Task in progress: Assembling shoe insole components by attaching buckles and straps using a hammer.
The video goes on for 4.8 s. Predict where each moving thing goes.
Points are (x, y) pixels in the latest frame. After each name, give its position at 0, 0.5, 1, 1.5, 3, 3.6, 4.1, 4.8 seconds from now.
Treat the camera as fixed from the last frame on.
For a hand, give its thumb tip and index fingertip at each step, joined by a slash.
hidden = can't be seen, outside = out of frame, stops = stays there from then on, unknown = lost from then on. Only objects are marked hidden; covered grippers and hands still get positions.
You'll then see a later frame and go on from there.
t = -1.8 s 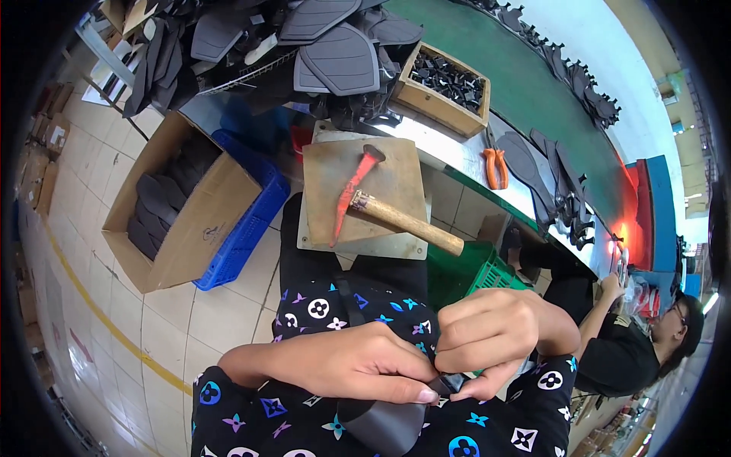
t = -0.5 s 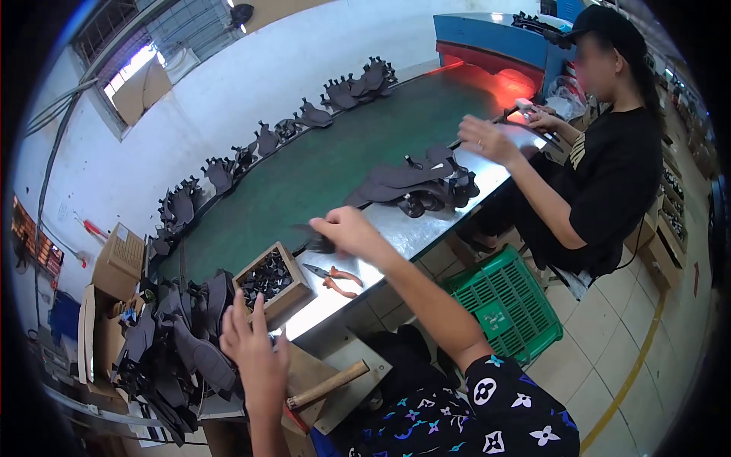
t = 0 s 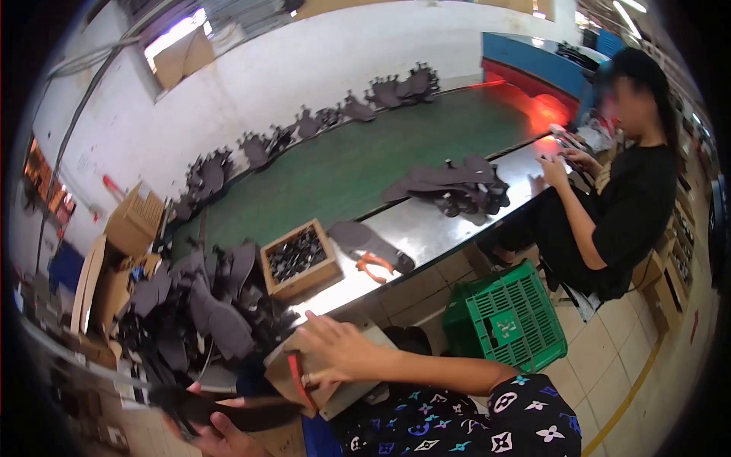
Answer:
red-headed hammer with wooden handle: (311, 380) (474, 362) (445, 341) (440, 315) (371, 332) (327, 302) (328, 331) (329, 305)
dark gray heeled insole: (228, 411) (336, 378) (335, 374) (335, 374) (335, 374) (347, 374) (360, 377) (354, 376)
left hand: (204, 408)/(172, 393) (304, 339)/(283, 320) (308, 246)/(305, 243) (309, 238)/(308, 239) (322, 395)/(307, 376) (309, 344)/(295, 333) (313, 348)/(305, 336) (310, 344)/(304, 335)
right hand: (316, 383)/(301, 335) (464, 372)/(475, 371) (423, 343)/(429, 348) (416, 323)/(417, 328) (329, 385)/(327, 374) (312, 341)/(311, 332) (325, 339)/(313, 332) (321, 337)/(312, 325)

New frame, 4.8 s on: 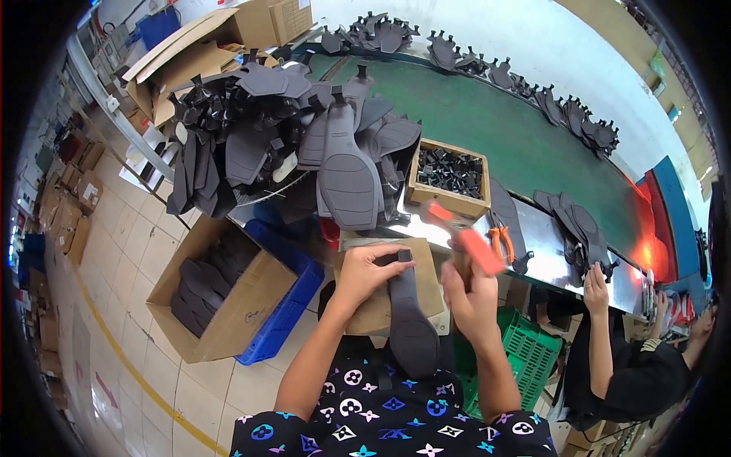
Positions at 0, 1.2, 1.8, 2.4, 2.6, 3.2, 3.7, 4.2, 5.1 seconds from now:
red-headed hammer with wooden handle: (468, 249) (471, 267) (420, 295) (420, 295) (420, 295) (420, 295) (420, 295) (420, 295) (465, 332)
dark gray heeled insole: (409, 320) (422, 350) (429, 440) (442, 428) (493, 399) (529, 353) stops
dark gray heeled insole: hidden hidden hidden hidden hidden hidden hidden (590, 237) (402, 301)
small black heel tip: (404, 256) (419, 303) (450, 396) (461, 388) hidden hidden hidden hidden hidden
left hand: (406, 263)/(404, 250) (411, 317)/(413, 306) (446, 414)/(460, 418) (453, 403)/(456, 397) (474, 393)/(486, 353) (478, 353)/(483, 330) (556, 301)/(554, 293) (594, 221)/(580, 214) (374, 254)/(382, 233)
right hand: (443, 274)/(444, 256) (456, 287)/(460, 257) (463, 398)/(432, 393) (466, 394)/(450, 369) (539, 362)/(533, 350) (580, 311)/(603, 305) (598, 257)/(603, 257) (596, 253)/(601, 254) (479, 362)/(488, 358)

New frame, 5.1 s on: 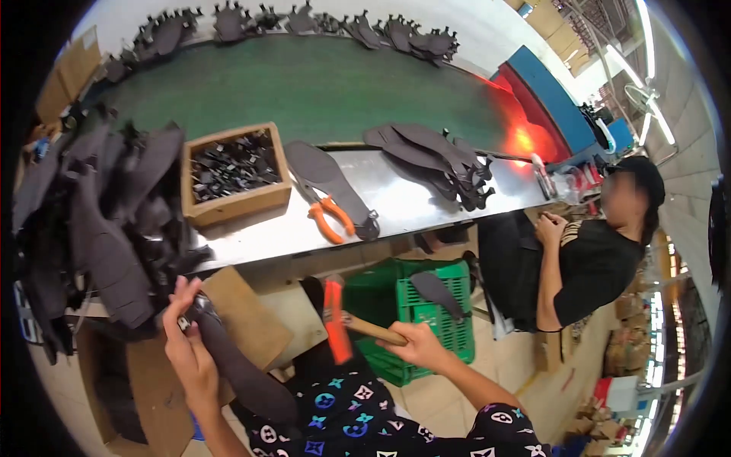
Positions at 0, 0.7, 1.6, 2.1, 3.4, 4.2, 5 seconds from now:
red-headed hammer with wooden handle: (352, 324) (409, 328) (432, 328) (290, 218) (222, 300) (241, 318) (282, 304)
dark gray heeled insole: (238, 366) (243, 316) (243, 316) (251, 340) (273, 366) (268, 363) (272, 377)
small black heel tip: hidden hidden (327, 387) (261, 276) hidden hidden (228, 315)
left hand: (190, 320)/(187, 290) (240, 167)/(240, 166) (305, 399)/(299, 382) (254, 274)/(236, 247) (230, 301)/(220, 282) (231, 304)/(226, 282) (241, 337)/(229, 315)
right hand: (386, 345)/(394, 338) (367, 340)/(368, 340) (334, 417)/(307, 363) (277, 287)/(271, 272) (241, 298)/(227, 286) (287, 359)/(263, 321) (303, 342)/(281, 307)

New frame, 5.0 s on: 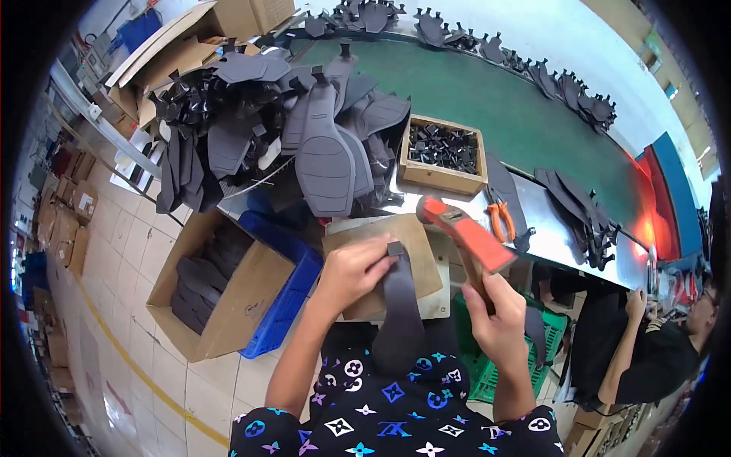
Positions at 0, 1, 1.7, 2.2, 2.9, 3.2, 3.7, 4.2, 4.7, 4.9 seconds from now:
red-headed hammer with wooden handle: (468, 246) (389, 280) (389, 280) (389, 280) (389, 280) (382, 276) (453, 376) (493, 348) (558, 265) (579, 261)
dark gray heeled insole: (506, 199) (506, 199) (506, 199) (526, 193) (531, 243) (343, 350) (481, 301) (544, 322) stops
dark gray heeled insole: (401, 314) (413, 452) (447, 372) (412, 208) (298, 68) stops
small black heel tip: (395, 248) (463, 408) hidden hidden hidden hidden hidden hidden hidden hidden
left hand: (396, 270)/(394, 249) (445, 427)/(440, 425) (469, 342)/(470, 324) (413, 181)/(412, 177) (423, 239)/(446, 156) (327, 318)/(268, 255) (403, 224)/(414, 196) (423, 144)/(421, 135) (492, 229)/(485, 233) (485, 306)/(482, 307)
right hand: (463, 284)/(469, 246) (467, 420)/(449, 398) (502, 308)/(499, 301) (522, 247)/(532, 235) (534, 238)/(498, 232) (414, 287)/(422, 255) (460, 379)/(460, 371) (466, 341)/(465, 339) (519, 280)/(516, 259) (509, 301)/(501, 274)

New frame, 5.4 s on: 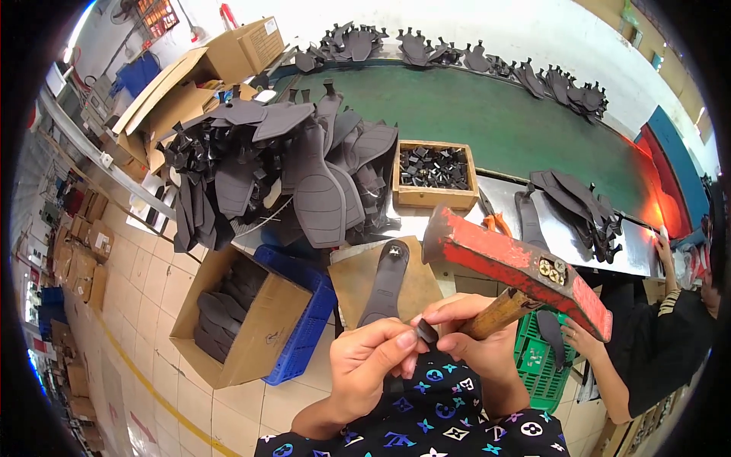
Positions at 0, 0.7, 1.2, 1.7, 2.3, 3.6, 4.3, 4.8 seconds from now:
red-headed hammer with wooden handle: (520, 283) (441, 216) (377, 271) (393, 252) (404, 279) (374, 293) (385, 299) (385, 299)
dark gray heeled insole: (384, 291) (382, 314) (390, 337) (387, 331) (388, 328) (390, 446) outside outside
small black heel tip: (426, 332) (413, 250) (397, 259) (383, 267) hidden (415, 390) (454, 427) (465, 441)
left hand: (403, 335)/(420, 345) (394, 256)/(385, 235) (384, 276)/(379, 260) (385, 276)/(383, 261) (388, 277)/(389, 262) (409, 410)/(418, 407) (429, 443)/(432, 440) (435, 451)/(437, 448)
right hand: (434, 347)/(432, 315) (422, 261)/(419, 250) (398, 277)/(393, 264) (401, 300)/(405, 273) (420, 332)/(424, 298) (411, 327)/(393, 310) (452, 432)/(447, 410) (463, 451)/(461, 424)

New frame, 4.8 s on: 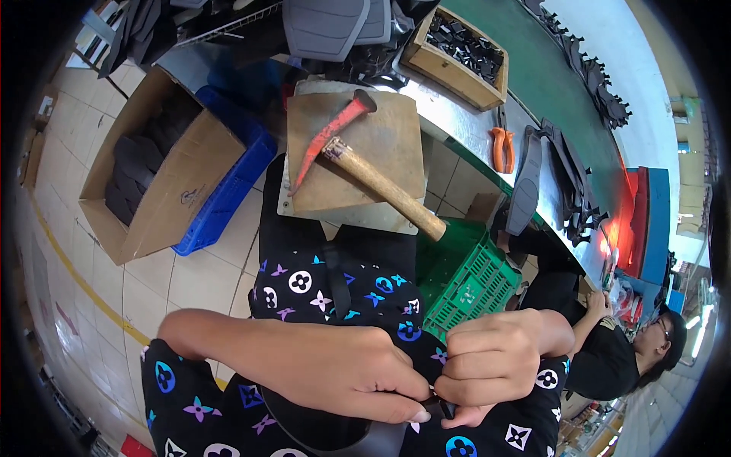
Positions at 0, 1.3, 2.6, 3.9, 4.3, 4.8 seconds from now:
orange-handled pliers: (501, 142) (463, 297) (520, 152) (517, 145) stops
dark gray heeled insole: (354, 434) (355, 375) (342, 384) (449, 299) (488, 327) (488, 327)
dark gray heeled insole: (527, 183) (527, 183) (527, 183) (527, 183) (544, 238) (305, 240)
small black heel tip: (447, 408) (416, 303) (397, 319) hidden hidden hidden
left hand: (408, 418)/(401, 408) (413, 331)/(403, 339) (395, 354)/(388, 366) (513, 234)/(498, 217) (531, 202)/(519, 119) (287, 148)/(254, 101)
right hand: (442, 421)/(442, 383) (454, 340)/(456, 307) (510, 154)/(519, 161) (483, 276)/(490, 277) (541, 254)/(540, 243) (375, 226)/(420, 169)

